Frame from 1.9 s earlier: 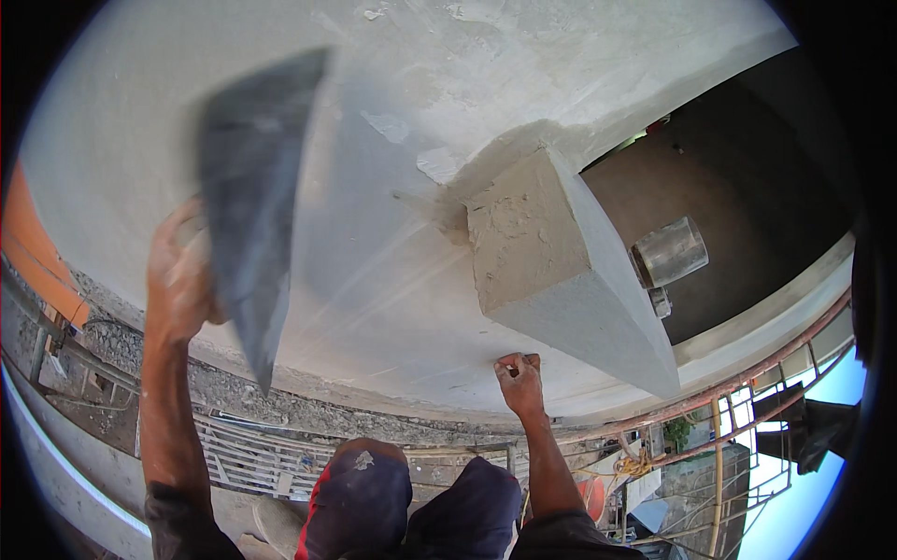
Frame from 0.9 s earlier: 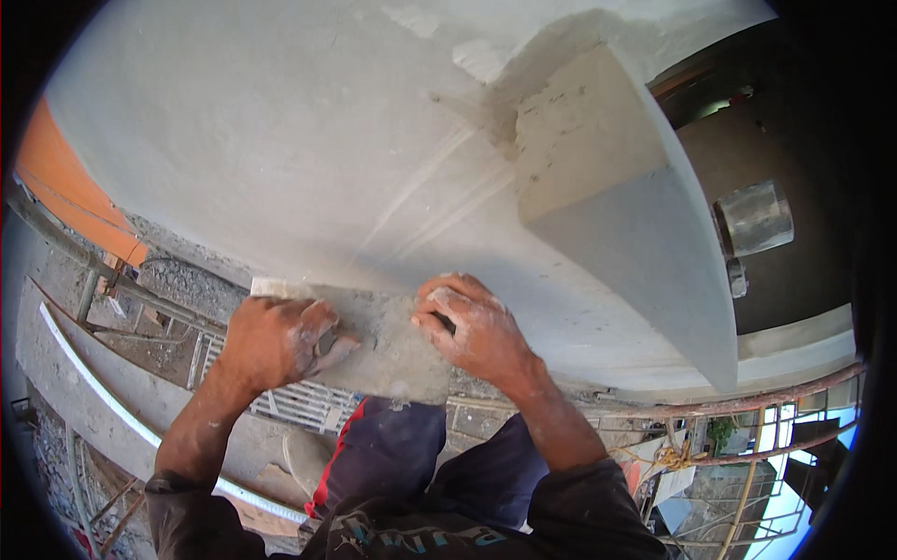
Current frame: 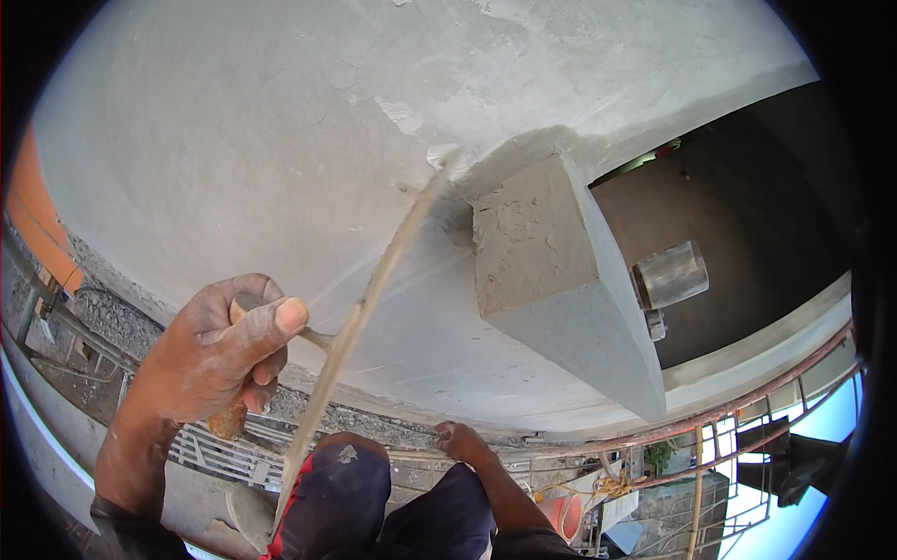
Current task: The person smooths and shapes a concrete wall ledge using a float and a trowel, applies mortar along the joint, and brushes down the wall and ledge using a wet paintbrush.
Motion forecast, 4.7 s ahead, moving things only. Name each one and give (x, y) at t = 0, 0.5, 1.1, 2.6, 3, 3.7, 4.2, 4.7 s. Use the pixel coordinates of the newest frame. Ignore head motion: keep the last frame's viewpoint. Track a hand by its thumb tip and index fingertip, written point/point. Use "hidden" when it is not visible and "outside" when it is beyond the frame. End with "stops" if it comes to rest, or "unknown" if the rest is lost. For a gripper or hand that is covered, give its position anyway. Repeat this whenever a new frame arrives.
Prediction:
steel trowel with wooden handle: (357, 322) (447, 343) (432, 331) (430, 262) (449, 266) (424, 281) (429, 276) (406, 272)
left hand: (302, 298)/(278, 338) (407, 315)/(333, 356) (348, 305)/(296, 354) (386, 230)/(351, 238) (404, 241)/(365, 248) (358, 269)/(319, 266) (387, 252)/(348, 264) (354, 261)/(321, 264)

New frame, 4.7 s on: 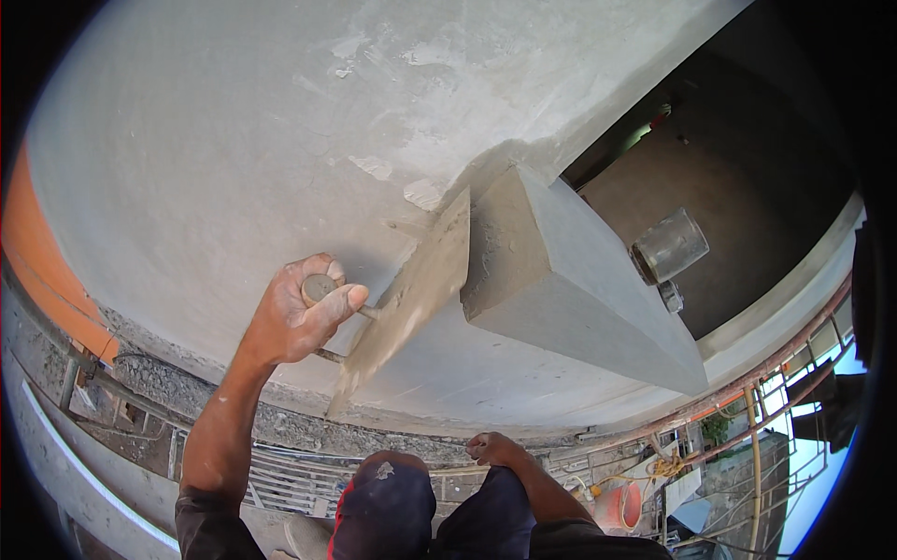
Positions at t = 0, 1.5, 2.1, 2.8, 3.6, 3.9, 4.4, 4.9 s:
steel trowel with wooden handle: (409, 297) (403, 297) (445, 284) (428, 283) (417, 306) (456, 318) (424, 305) (329, 336)
left hand: (362, 295)/(337, 302) (352, 302)/(327, 313) (398, 270)/(370, 289) (380, 275)/(352, 283) (355, 310)/(322, 316) (392, 313)/(362, 322) (368, 292)/(340, 306) (316, 357)/(309, 350)

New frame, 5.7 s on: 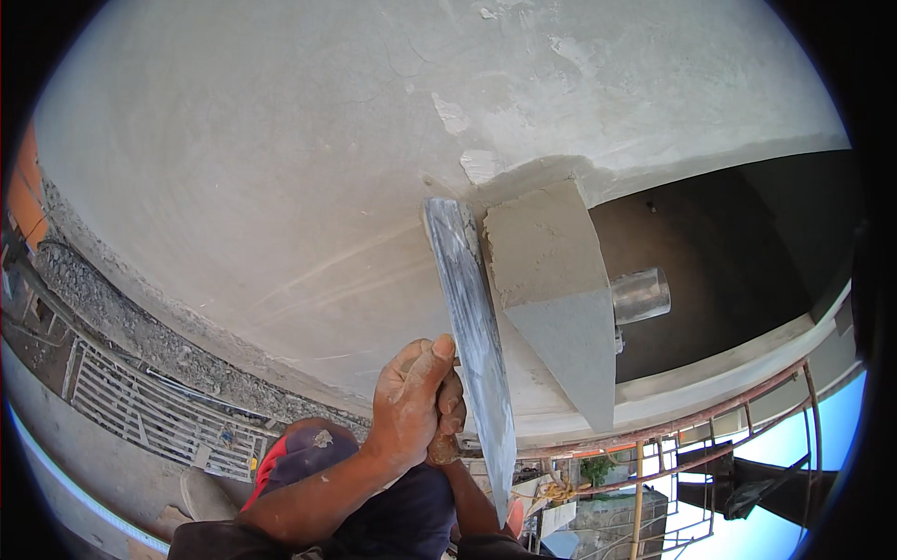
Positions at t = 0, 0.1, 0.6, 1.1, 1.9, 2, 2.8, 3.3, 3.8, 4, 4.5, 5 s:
steel trowel with wooden handle: (476, 336) (480, 336) (489, 353) (517, 444) (430, 379) (420, 379) (479, 464) (464, 469) (429, 498) (444, 534) (439, 523) (444, 529)
left hand: (437, 337)/(441, 374) (441, 337)/(444, 376) (449, 348)/(450, 393) (483, 448)/(480, 478) (395, 328)/(422, 343) (399, 328)/(426, 343) (476, 443)/(482, 464) (482, 440)/(487, 454) (448, 484)/(453, 481) (423, 466)/(415, 460) (378, 435)/(363, 428) (372, 414)/(356, 406)
right hand: (401, 443)/(401, 436) (400, 444)/(399, 437) (399, 450)/(398, 444) (405, 448)/(404, 442) (398, 443)/(398, 435) (397, 442)/(397, 435) (421, 446)/(420, 440) (469, 485)/(457, 479) (429, 529)/(421, 515) (467, 554)/(468, 550) (454, 522)/(455, 525) (417, 522)/(415, 521)

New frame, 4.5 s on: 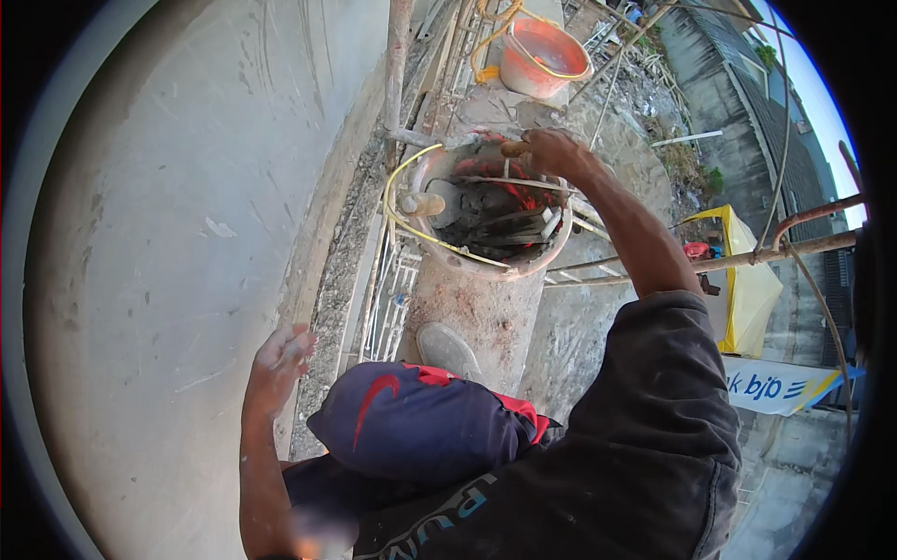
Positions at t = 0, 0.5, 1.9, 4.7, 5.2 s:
steel trowel with wooden handle: (514, 174) (520, 196) stops
dark rectangular float: (516, 224) hidden (554, 60) (240, 475) outside
left hand: (306, 338)/(306, 329) (269, 372)/(272, 360) (253, 388)/(253, 381) outside unknown
right hand: (521, 158)/(530, 152) (489, 247)/(489, 243) (567, 59)/(563, 61) (229, 450)/(210, 461) outside

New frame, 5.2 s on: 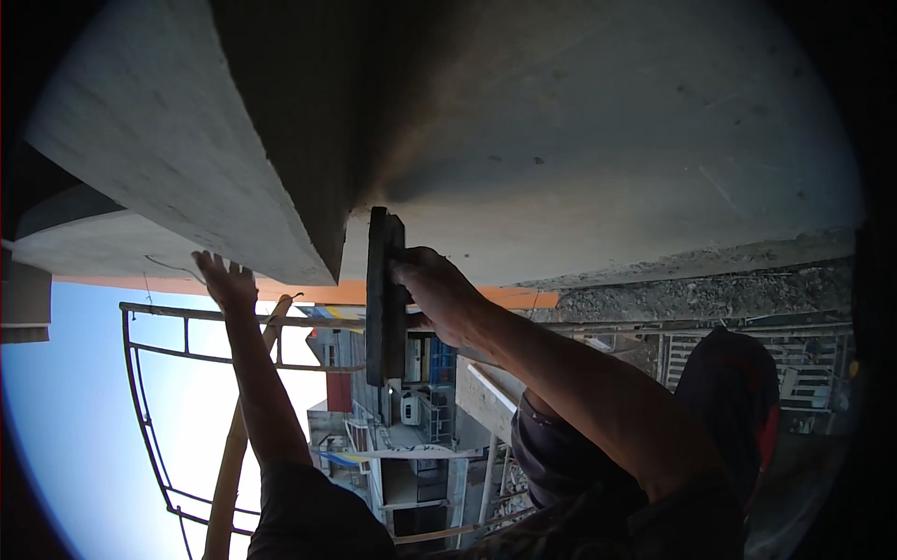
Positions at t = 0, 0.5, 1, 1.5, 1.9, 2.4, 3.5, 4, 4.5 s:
dark rectangular float: (383, 297) (352, 285) (362, 274) (409, 302) (360, 284) (368, 267) (290, 152) hidden hidden
left hand: (219, 249)/(215, 247) (228, 223)/(230, 210) (216, 232)/(229, 229) (219, 220)/(232, 217) unknown
right hand: (395, 265)/(392, 271) (356, 255)/(352, 260) (366, 233)/(356, 229) (417, 268)/(409, 265) (364, 257)/(359, 261) (381, 193)/(363, 196) (397, 241)/(301, 178) unknown

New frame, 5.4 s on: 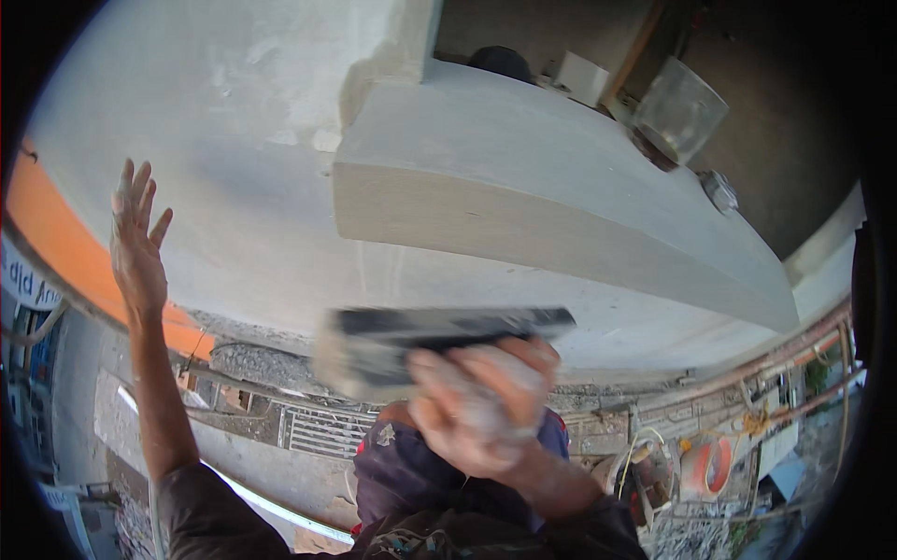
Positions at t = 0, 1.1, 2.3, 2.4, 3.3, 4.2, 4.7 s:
dark rectangular float: (442, 343) (684, 307) (456, 373) (441, 356) (429, 259) (443, 240) (431, 269)
left hand: (114, 201)/(134, 164) (170, 229)/(187, 197) (393, 345)/(423, 334) (387, 320)/(413, 307) (398, 140)/(400, 174) (410, 121)/(416, 145) (381, 268)/(389, 230)
right hand: (425, 376)/(435, 349) (676, 335)/(693, 315) (466, 370)/(429, 382) (468, 362)/(433, 375) (508, 379)/(495, 382) (516, 388)/(506, 390) (571, 315)/(572, 308)

